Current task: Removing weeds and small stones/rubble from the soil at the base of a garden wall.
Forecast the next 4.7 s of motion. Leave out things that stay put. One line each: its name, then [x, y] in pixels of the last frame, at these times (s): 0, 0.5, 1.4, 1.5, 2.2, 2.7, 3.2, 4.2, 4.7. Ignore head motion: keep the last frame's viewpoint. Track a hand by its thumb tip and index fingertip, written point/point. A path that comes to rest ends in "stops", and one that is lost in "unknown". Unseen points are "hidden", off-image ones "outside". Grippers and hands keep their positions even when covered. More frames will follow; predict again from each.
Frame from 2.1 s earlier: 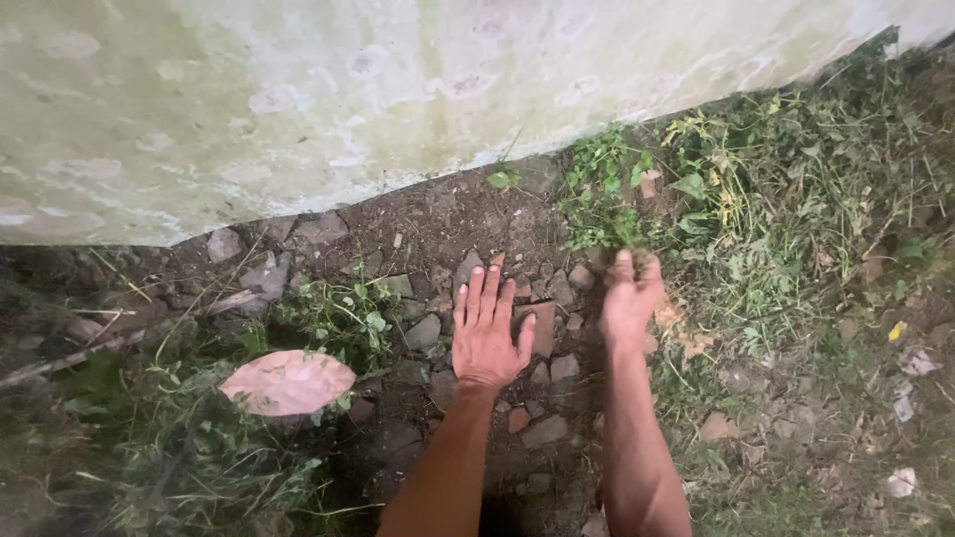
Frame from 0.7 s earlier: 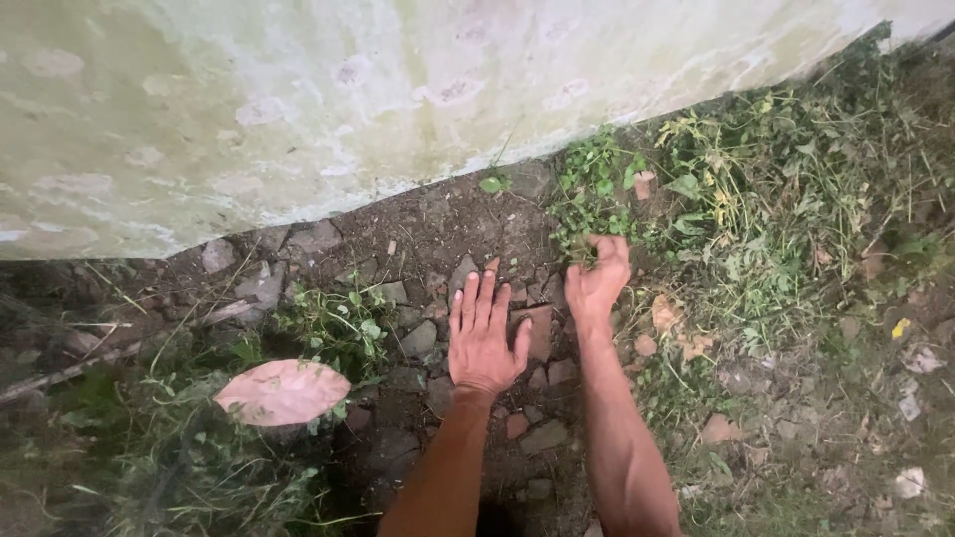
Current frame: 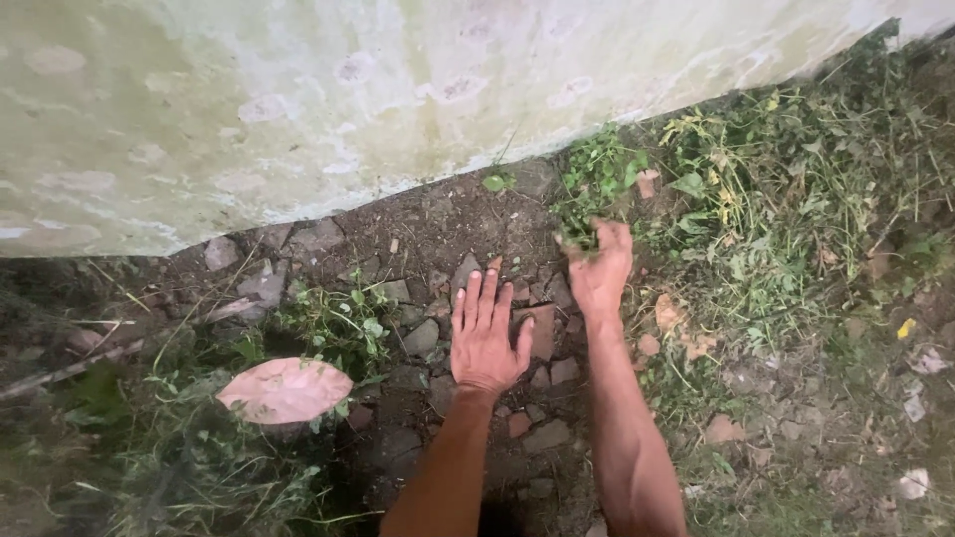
bunch of leafy green weeds: [580, 237] [636, 242] [586, 240] [595, 242] [592, 236] [598, 216] [565, 217] [555, 219] [571, 221]
right hand: [570, 240]/[587, 220] [606, 227]/[607, 229] [597, 249]/[599, 232] [602, 240]/[600, 227] [588, 245]/[597, 234] [589, 233]/[589, 223] [564, 226]/[574, 209] [550, 214]/[558, 207] [568, 219]/[570, 204]

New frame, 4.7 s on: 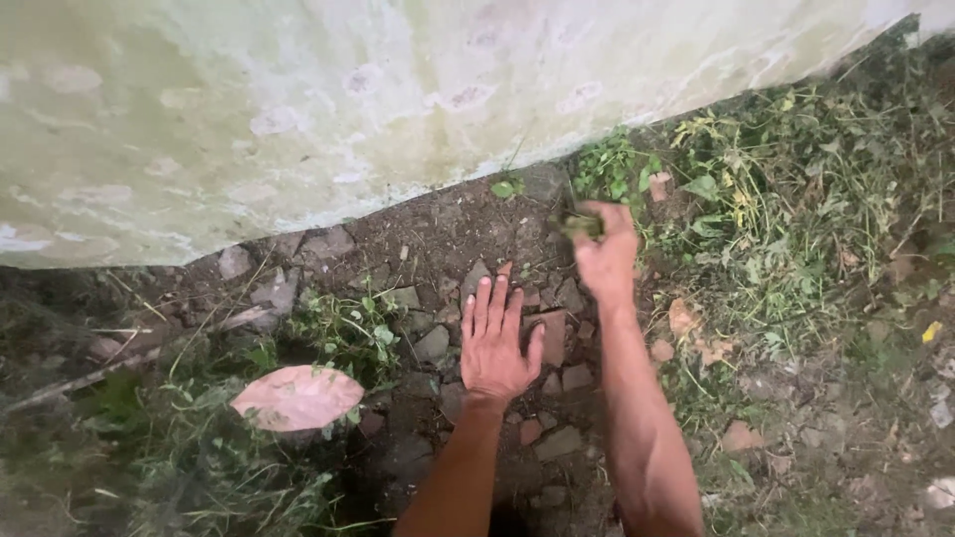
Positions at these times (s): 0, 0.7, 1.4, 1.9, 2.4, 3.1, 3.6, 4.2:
bunch of leafy green weeds: [582, 225] [605, 196] [565, 217] [631, 219] [539, 236] [510, 178] [570, 169] [499, 179]
right hand: [579, 224]/[581, 208] [586, 209]/[582, 199] [559, 221]/[565, 208] [604, 223]/[615, 219] [533, 250]/[529, 249] [511, 191]/[524, 176] [545, 178]/[547, 176] [503, 191]/[514, 168]

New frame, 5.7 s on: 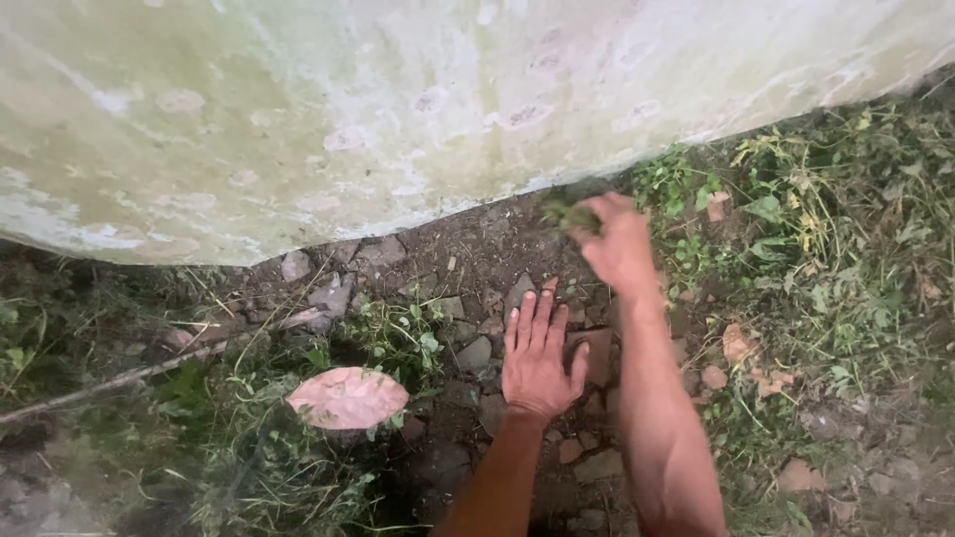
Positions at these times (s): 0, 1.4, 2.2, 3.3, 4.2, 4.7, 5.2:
bunch of leafy green weeds: [573, 218] [517, 228] [522, 217] [486, 237] [335, 356] [385, 343] [385, 343]
right hand: [575, 224]/[573, 219] [524, 236]/[520, 222] [526, 226]/[528, 217] [483, 260]/[490, 249] [386, 360]/[348, 343] [519, 208]/[531, 199] [516, 206]/[515, 205]

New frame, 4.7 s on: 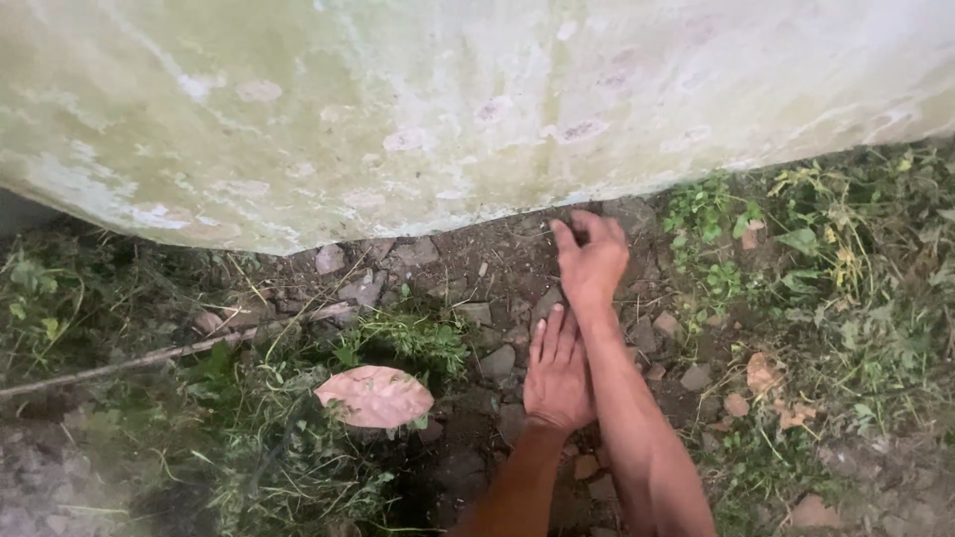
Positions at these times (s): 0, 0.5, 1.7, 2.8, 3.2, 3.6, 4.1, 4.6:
handful of small weed sprigs: hidden hidden hidden [714, 285] [724, 286] [731, 298] [709, 282] [749, 312]
left hand: [604, 376]/[582, 320] [608, 373]/[580, 317] [609, 369]/[586, 323] [655, 365]/[631, 312] [656, 362]/[632, 310] [653, 360]/[626, 310] stops
right hand: [562, 223]/[575, 216] [559, 222]/[559, 220] [551, 295]/[546, 284] [730, 310]/[737, 311] [735, 302]/[738, 304] [743, 319]/[744, 324] [691, 285]/[717, 271] [736, 296]/[737, 292]

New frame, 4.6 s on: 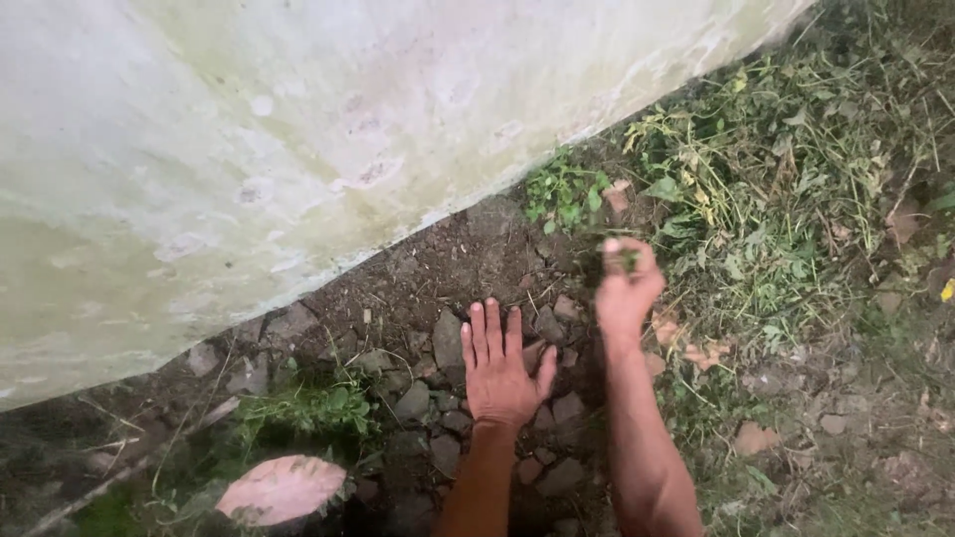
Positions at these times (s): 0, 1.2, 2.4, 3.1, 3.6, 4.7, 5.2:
handful of small weed sprigs: [625, 258] [644, 242] [599, 253] [597, 248] [617, 251] [609, 246] [613, 239]
right hand: [610, 247]/[608, 243] [623, 234]/[624, 243] [577, 245]/[599, 250] [599, 265]/[600, 262] [605, 248]/[615, 234] [622, 259]/[619, 240] [600, 242]/[609, 242]

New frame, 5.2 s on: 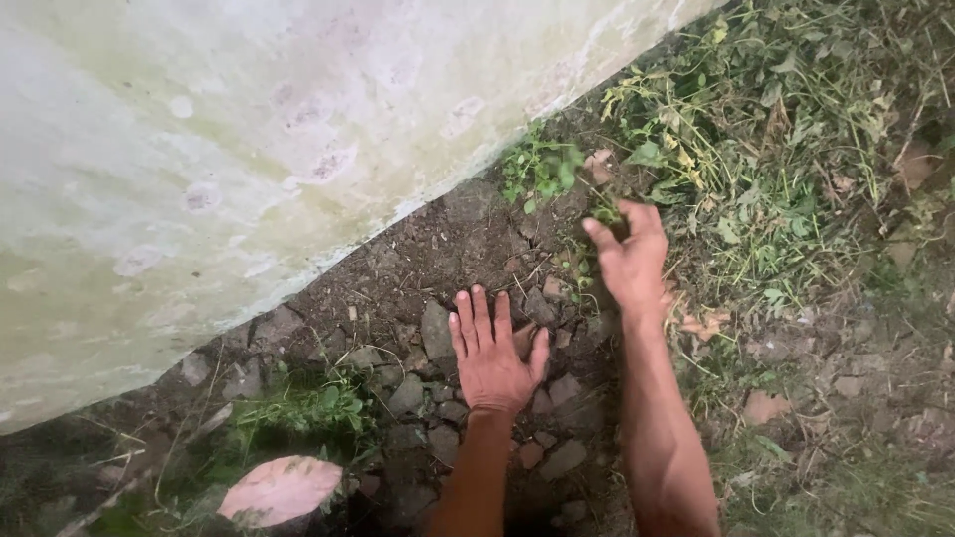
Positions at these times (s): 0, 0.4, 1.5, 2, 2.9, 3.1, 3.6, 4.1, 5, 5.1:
handful of small weed sprigs: [607, 218] [600, 218] [608, 221] [577, 241] [611, 233] [579, 250] [574, 224] [634, 212] [565, 233] [601, 226]
right hand: [594, 221]/[604, 221] [614, 231]/[609, 209] [596, 223]/[597, 225] [575, 247]/[580, 225] [604, 238]/[602, 236] [576, 249]/[583, 240] [572, 244]/[578, 256] [619, 232]/[617, 237] [587, 247]/[582, 226] [607, 247]/[596, 228]

